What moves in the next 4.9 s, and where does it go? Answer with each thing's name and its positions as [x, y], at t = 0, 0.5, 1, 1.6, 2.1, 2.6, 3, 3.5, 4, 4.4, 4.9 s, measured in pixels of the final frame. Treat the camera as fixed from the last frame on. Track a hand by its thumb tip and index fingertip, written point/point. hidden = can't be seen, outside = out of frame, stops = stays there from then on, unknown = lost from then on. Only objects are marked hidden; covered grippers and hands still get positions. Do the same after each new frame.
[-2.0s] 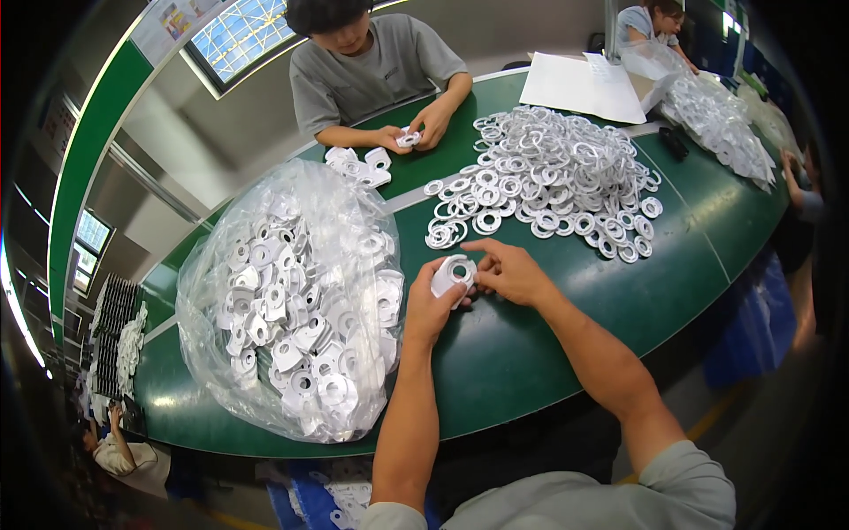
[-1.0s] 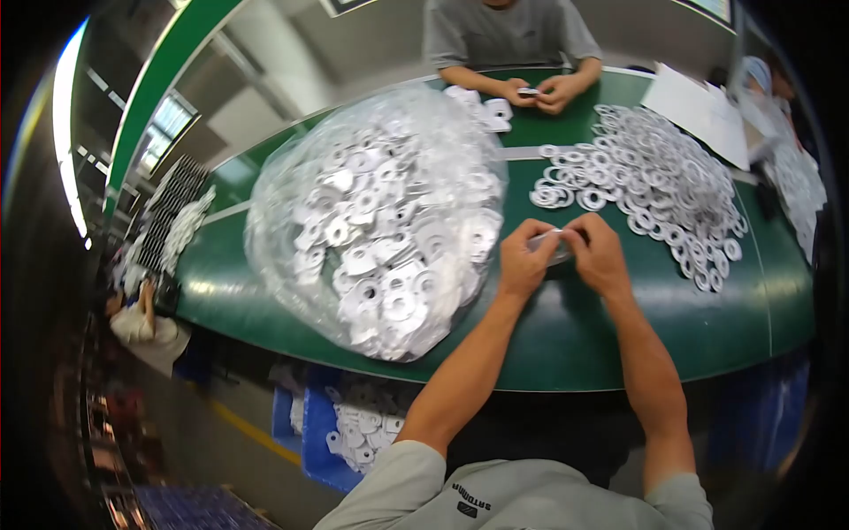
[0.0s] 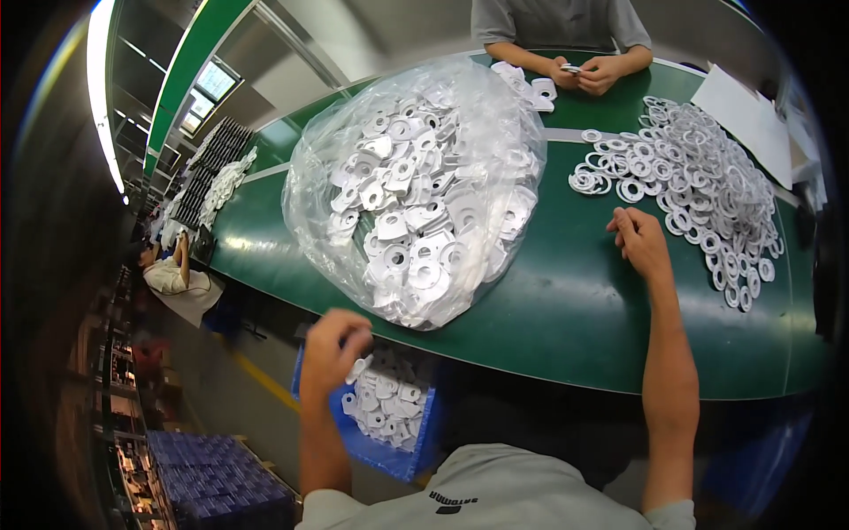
white plastic plate with round hole: hidden hidden [592, 230] [591, 236] [568, 216] [581, 225] [590, 235] [588, 236] [591, 235] [592, 235] [585, 233]
white plastic ring: hidden hidden [633, 198] [597, 224] [569, 203] [582, 214] [594, 224] stops
white C-shaped clip ring: hidden hidden hidden hidden [619, 242] [618, 209] [595, 224] stops
left hand: [369, 331]/[366, 324] [357, 229]/[349, 229] [589, 224]/[589, 214] [591, 241]/[589, 219] [565, 205]/[568, 203] [566, 203]/[578, 210] [576, 209]/[591, 219] [581, 218]/[590, 221] [587, 227]/[591, 222] [587, 228]/[591, 215] [586, 227]/[592, 210]
right hand: [618, 208]/[615, 231] [648, 199]/[642, 215] [634, 207]/[637, 199] [606, 223]/[607, 226] [619, 237]/[628, 233] [631, 211]/[628, 203] [613, 218]/[613, 220] [607, 222]/[612, 228] [605, 225]/[611, 224] [592, 238]/[608, 230] [608, 235]/[604, 239]

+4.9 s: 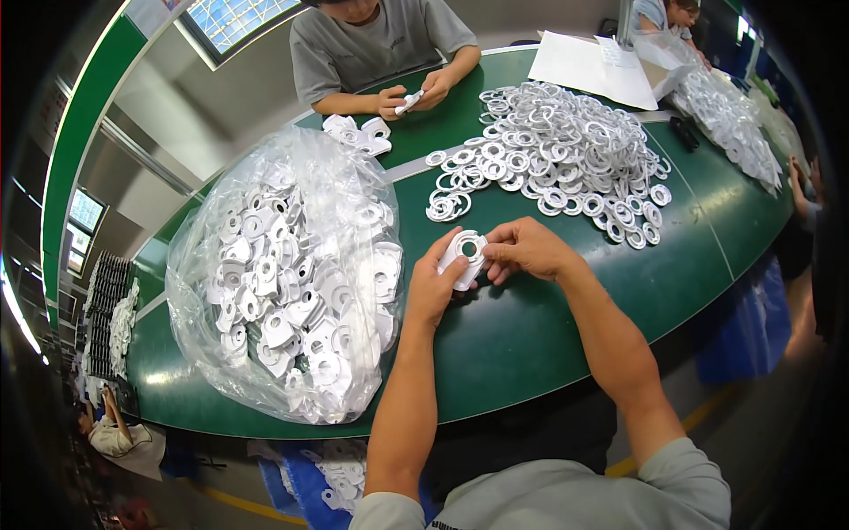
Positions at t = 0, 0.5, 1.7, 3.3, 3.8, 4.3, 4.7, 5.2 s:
white plastic plate with round hole: [463, 258] [466, 266] [468, 277] hidden hidden hidden hidden hidden
white plastic ring: [468, 248] [472, 257] [478, 270] hidden hidden hidden hidden hidden
white C-shaped clip ring: [468, 248] [472, 257] [478, 270] hidden hidden hidden hidden hidden
white plastic plate with round hole: hidden hidden hidden [447, 244] [467, 247] [470, 260] [420, 247] [431, 246]
white plastic ring: hidden hidden hidden [563, 205] [517, 246] stops
white plastic ring: hidden hidden hidden hidden [542, 185] [471, 248] [414, 238] [427, 236]
left hand: [461, 252]/[462, 232] [465, 274]/[467, 237] [467, 256]/[469, 255] [445, 257]/[434, 236] [481, 265]/[465, 222] [479, 258]/[465, 241] [413, 239]/[411, 234] [425, 237]/[423, 230]
right hand: [486, 250]/[483, 255] [488, 255]/[485, 260] [475, 247]/[485, 249] [557, 197]/[561, 190] [546, 185]/[547, 185] [480, 242]/[491, 233] [459, 215]/[456, 199] [458, 214]/[458, 201]

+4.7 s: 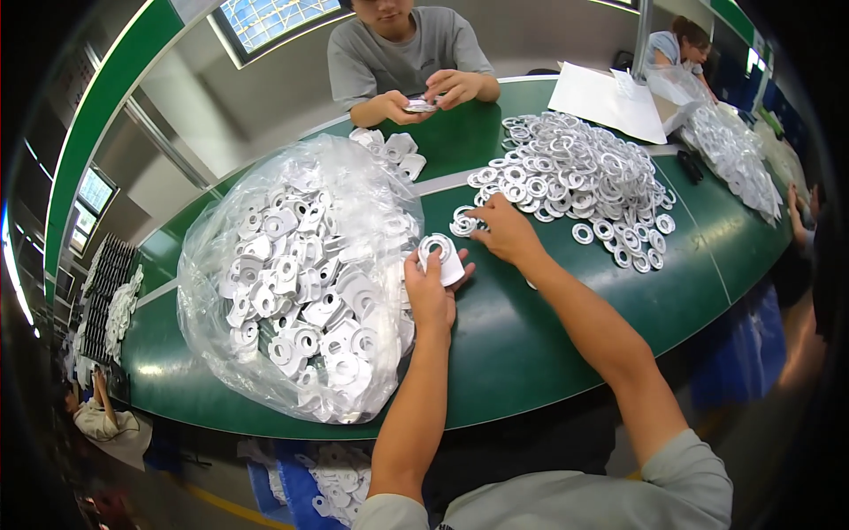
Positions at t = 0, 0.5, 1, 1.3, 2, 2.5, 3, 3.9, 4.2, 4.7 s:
white plastic plate with round hole: [442, 260] [451, 260] [455, 259] [452, 261] [482, 278] [475, 267] [488, 274] [494, 275] [486, 274] [487, 283]
white plastic ring: [436, 250] [448, 250] [451, 250] [448, 252] [483, 266] [472, 255] [488, 262] [495, 266] [491, 263] [493, 274]
white C-shaped clip ring: hidden hidden [492, 235] [485, 239] [498, 267] [518, 235] [490, 262] [496, 265] [493, 262] [494, 274]
left hand: [436, 251]/[433, 246] [447, 250]/[445, 244] [449, 249]/[447, 244] [448, 250]/[445, 244] [476, 263]/[480, 259] [462, 253]/[474, 248] [464, 254]/[486, 252] [491, 274]/[494, 255] [480, 265]/[481, 246] [479, 270]/[487, 259]
right hand: [478, 232]/[477, 218] [477, 232]/[478, 219] [532, 191]/[541, 192] [484, 243]/[490, 235] [508, 254]/[509, 260] [530, 235]/[529, 234] [508, 252]/[509, 259] [494, 281]/[509, 265] [507, 266]/[505, 271] [509, 268]/[509, 276]

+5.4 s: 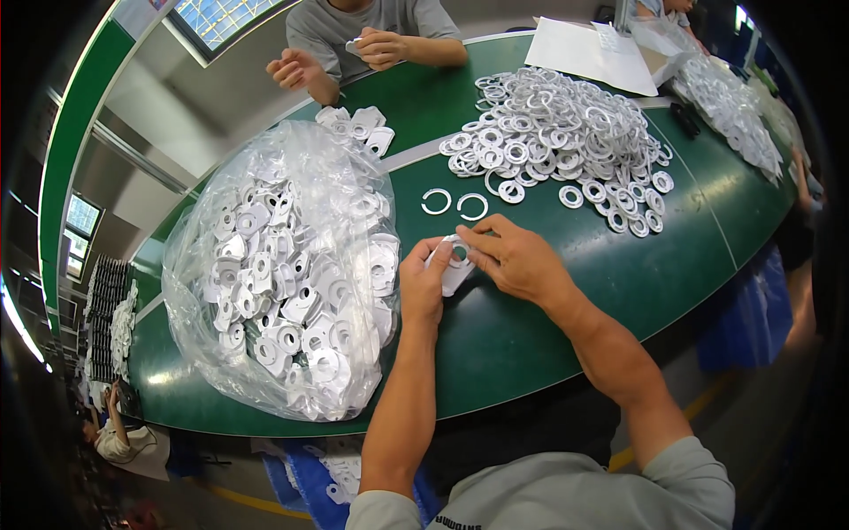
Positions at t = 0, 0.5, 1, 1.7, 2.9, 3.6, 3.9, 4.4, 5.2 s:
white plastic ring: [532, 245] [532, 245] [532, 245] [520, 243] [452, 235] [443, 232] [469, 235] [472, 239] [479, 239]
white plastic plate with round hole: hidden hidden hidden [393, 265] [455, 247] [449, 244] [470, 250] stops
white C-shaped clip ring: [472, 207] [472, 207] [472, 207] [472, 207] [472, 207] [488, 198] [473, 227] [470, 236] [477, 239]
left hand: [449, 244]/[454, 242] [458, 268]/[456, 269] [280, 357]/[273, 347] [375, 271]/[379, 257] [449, 238]/[448, 229] [438, 236]/[440, 230] [450, 234]/[460, 230] [454, 234]/[468, 232] [469, 243]/[475, 234]
right hand: [477, 251]/[465, 229] [473, 245]/[480, 247] [525, 185]/[523, 203] [524, 243]/[530, 227] [528, 195]/[532, 182] [503, 195]/[502, 195] [491, 216]/[486, 215] [484, 224]/[489, 227] [475, 259]/[488, 237]

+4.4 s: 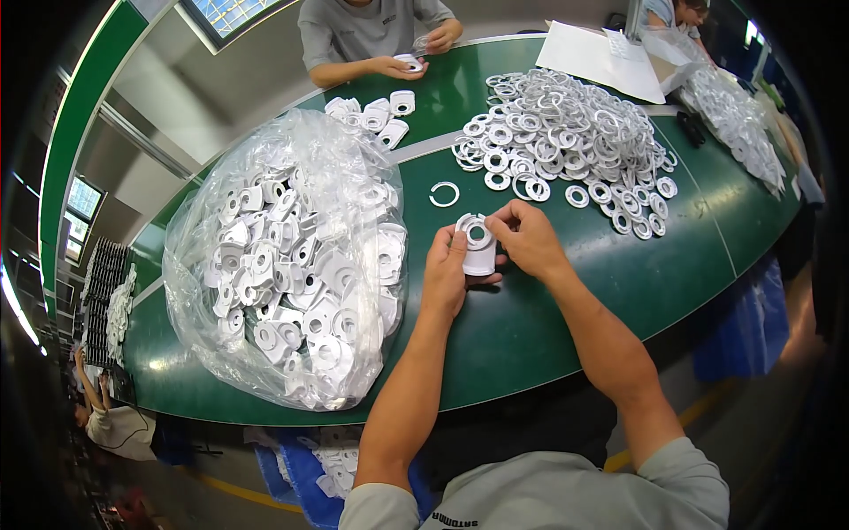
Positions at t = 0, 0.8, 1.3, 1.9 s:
left hand: [460, 227]/[473, 226] [474, 237]/[480, 228] [464, 235]/[471, 221] [469, 244]/[467, 225]
right hand: [489, 218]/[493, 222] [479, 253]/[492, 232] [490, 249]/[487, 250] [490, 246]/[484, 241]

